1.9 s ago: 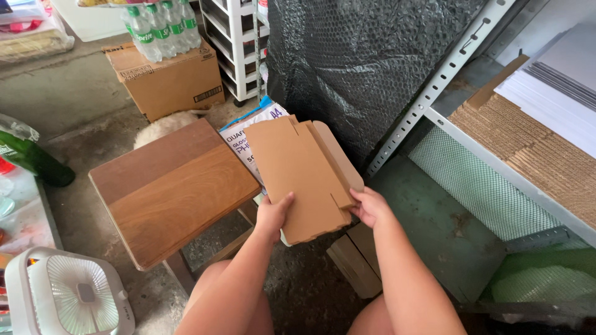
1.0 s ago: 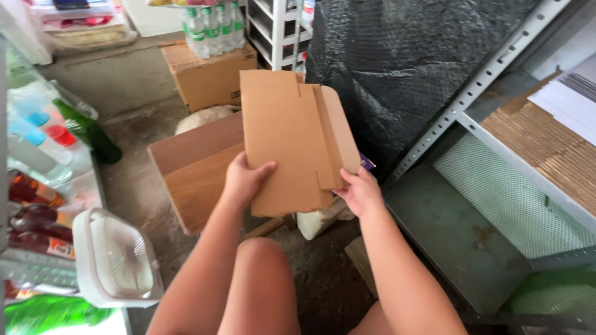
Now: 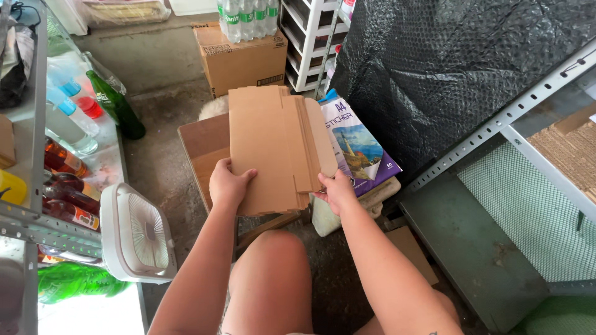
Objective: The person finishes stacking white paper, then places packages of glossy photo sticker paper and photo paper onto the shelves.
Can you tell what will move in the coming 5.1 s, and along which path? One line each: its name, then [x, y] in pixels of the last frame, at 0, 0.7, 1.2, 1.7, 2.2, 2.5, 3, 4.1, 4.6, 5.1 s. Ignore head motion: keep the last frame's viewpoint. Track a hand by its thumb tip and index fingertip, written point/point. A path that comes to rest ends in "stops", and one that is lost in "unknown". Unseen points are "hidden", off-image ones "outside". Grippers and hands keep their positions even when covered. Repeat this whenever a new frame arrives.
stack of flat brown cardboard box blanks: [276, 149] [275, 147] [274, 146] [249, 143] [238, 144] [239, 144] [241, 143] [232, 154] stops
purple and white glossy photo sticker pack: [356, 146] [356, 146] [356, 146] [356, 146] [356, 146] [356, 146] [356, 146] [356, 146] [342, 152] [342, 149]
left hand: [259, 177]/[233, 166] [282, 192]/[268, 170] [283, 192]/[262, 169] [262, 187]/[239, 167] [254, 189]/[230, 169] [257, 189]/[232, 169] [258, 189]/[230, 169] [334, 187]/[333, 196] [338, 203]/[334, 208] [339, 201]/[331, 207]
right hand: [317, 174]/[324, 171] [305, 172]/[318, 172] [315, 177]/[332, 171] [298, 176]/[312, 155] [292, 177]/[297, 168] [301, 196]/[300, 173] [313, 210]/[301, 177] [319, 202]/[316, 198] [383, 180]/[391, 170] [390, 175]/[399, 169]

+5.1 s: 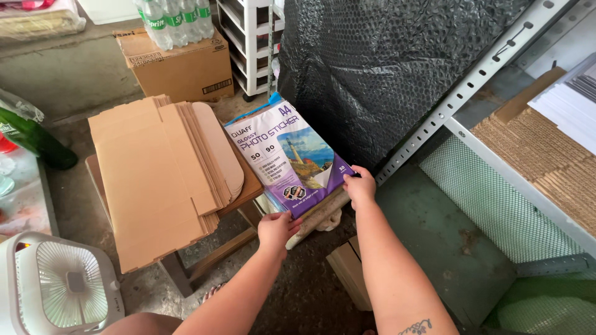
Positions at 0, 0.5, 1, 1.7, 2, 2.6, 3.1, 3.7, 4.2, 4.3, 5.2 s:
purple and white glossy photo sticker pack: [287, 156] [286, 158] [288, 161] [307, 174] [306, 182] [325, 212] [391, 256] [432, 239] [432, 216] [433, 213] [426, 203]
left hand: [289, 213]/[284, 219] [282, 213]/[287, 225] [288, 211]/[289, 225] [295, 222]/[291, 227] [290, 228]/[282, 226] [290, 246]/[283, 230] [350, 278]/[341, 268] [390, 239]/[384, 231] [403, 214]/[385, 205] [408, 210]/[388, 203] [406, 199]/[380, 204]
right hand: [344, 177]/[354, 169] [343, 177]/[355, 173] [341, 176]/[349, 177] [353, 191]/[354, 184] [348, 205]/[350, 198] [358, 264]/[358, 244] [427, 319]/[423, 300] [438, 289]/[444, 280] [427, 251]/[436, 248] [427, 248]/[435, 245] [413, 245]/[428, 241]

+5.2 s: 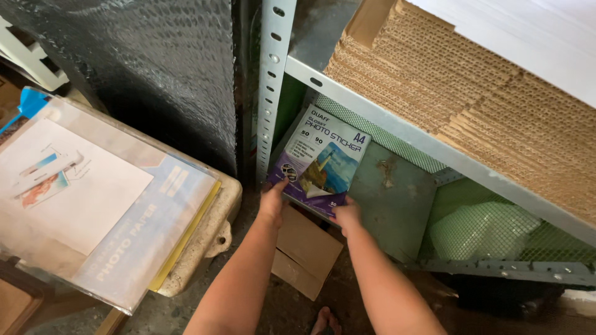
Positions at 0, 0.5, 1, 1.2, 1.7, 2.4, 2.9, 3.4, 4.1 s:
purple and white glossy photo sticker pack: [321, 161] [318, 160] [316, 159] [316, 160] [311, 171] [293, 199] stops
clear plastic sleeve with printed white sheet: [93, 195] [93, 195] [93, 195] [93, 195] [93, 195] [93, 195] [85, 195] [106, 206] [143, 225]
left hand: [294, 171]/[272, 182] [305, 182]/[276, 183] [311, 200]/[279, 184] [303, 207]/[285, 205] [265, 225]/[262, 215] [153, 302]/[156, 285] [112, 305]/[125, 295] [114, 311]/[118, 309] [167, 332]/[149, 314]
right hand: [327, 208]/[342, 194] [320, 213]/[334, 201] [322, 224]/[328, 207] [321, 225]/[329, 207] [288, 209]/[295, 199] [174, 218]/[208, 197] [164, 219]/[195, 193] [186, 236]/[199, 215] [241, 221]/[251, 203]

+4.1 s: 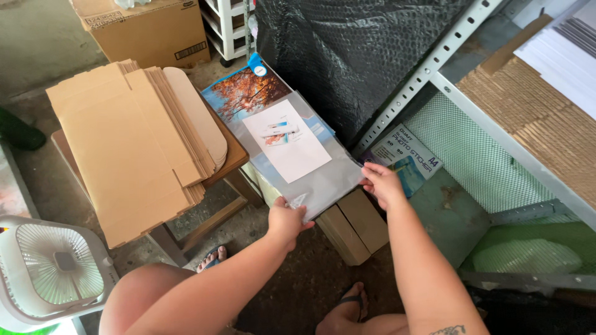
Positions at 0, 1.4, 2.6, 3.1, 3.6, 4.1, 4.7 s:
clear plastic sleeve with printed white sheet: [296, 152] [414, 216] [415, 161] [410, 160] [408, 161] stops
left hand: [307, 207]/[289, 200] [391, 243]/[377, 221] [387, 170]/[380, 170] [385, 171]/[382, 174] [388, 176]/[378, 171] [385, 183]/[374, 172] [383, 188]/[369, 178]
right hand: [358, 169]/[364, 164] [462, 269]/[465, 261] [419, 206]/[422, 207] [411, 206]/[415, 207] [403, 205]/[407, 210] [402, 209]/[407, 211] [399, 211]/[406, 210]

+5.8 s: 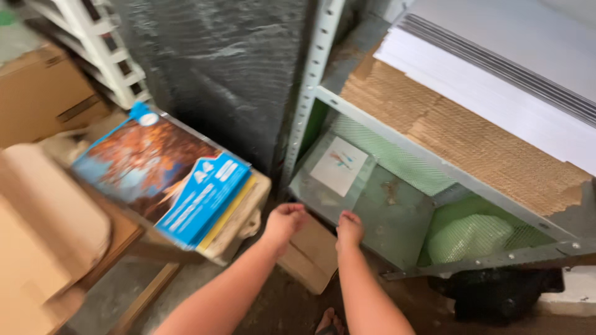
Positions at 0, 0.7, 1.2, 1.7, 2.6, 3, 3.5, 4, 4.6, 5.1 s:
blue A4 photo paper pack: [160, 175] [175, 168] [179, 171] [180, 171] [191, 178] [216, 173] [218, 174] [226, 176] [325, 226] [366, 203]
left hand: [305, 216]/[304, 211] [205, 228]/[197, 226] [190, 235]/[167, 233] [196, 240]/[169, 240] [196, 248]/[170, 247] [191, 238]/[187, 233] [187, 238]/[182, 231] [217, 231]/[204, 220] [318, 281]/[304, 269] [339, 233]/[329, 223]
right hand: [342, 217]/[344, 213] [265, 196]/[267, 188] [233, 187]/[249, 167] [238, 179]/[250, 173] [250, 188]/[252, 179] [271, 191]/[274, 180] [267, 199]/[270, 192] [280, 210]/[282, 200] [392, 263]/[389, 250] [415, 253]/[418, 244]

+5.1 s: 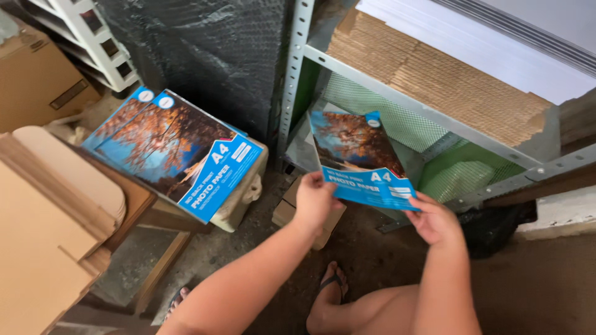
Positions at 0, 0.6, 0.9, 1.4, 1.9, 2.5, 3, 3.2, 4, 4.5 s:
blue A4 photo paper pack: [359, 160] [347, 136] [341, 140] [337, 147] [338, 133] stops
left hand: [336, 187]/[326, 180] [306, 151]/[301, 152] [307, 156]/[303, 159] [302, 168]/[301, 161] [301, 155]/[296, 154] [303, 148]/[297, 151] [309, 149]/[291, 152] [309, 149]/[296, 153] [318, 152]/[298, 158] [319, 165]/[316, 159]
right hand: [406, 200]/[409, 192] [366, 174]/[376, 173] [357, 175]/[365, 174] [349, 189]/[357, 182] [351, 176]/[361, 170] [345, 173]/[355, 168] [336, 178]/[353, 168] [336, 181]/[344, 171] [329, 195]/[334, 179] [322, 186]/[330, 175]

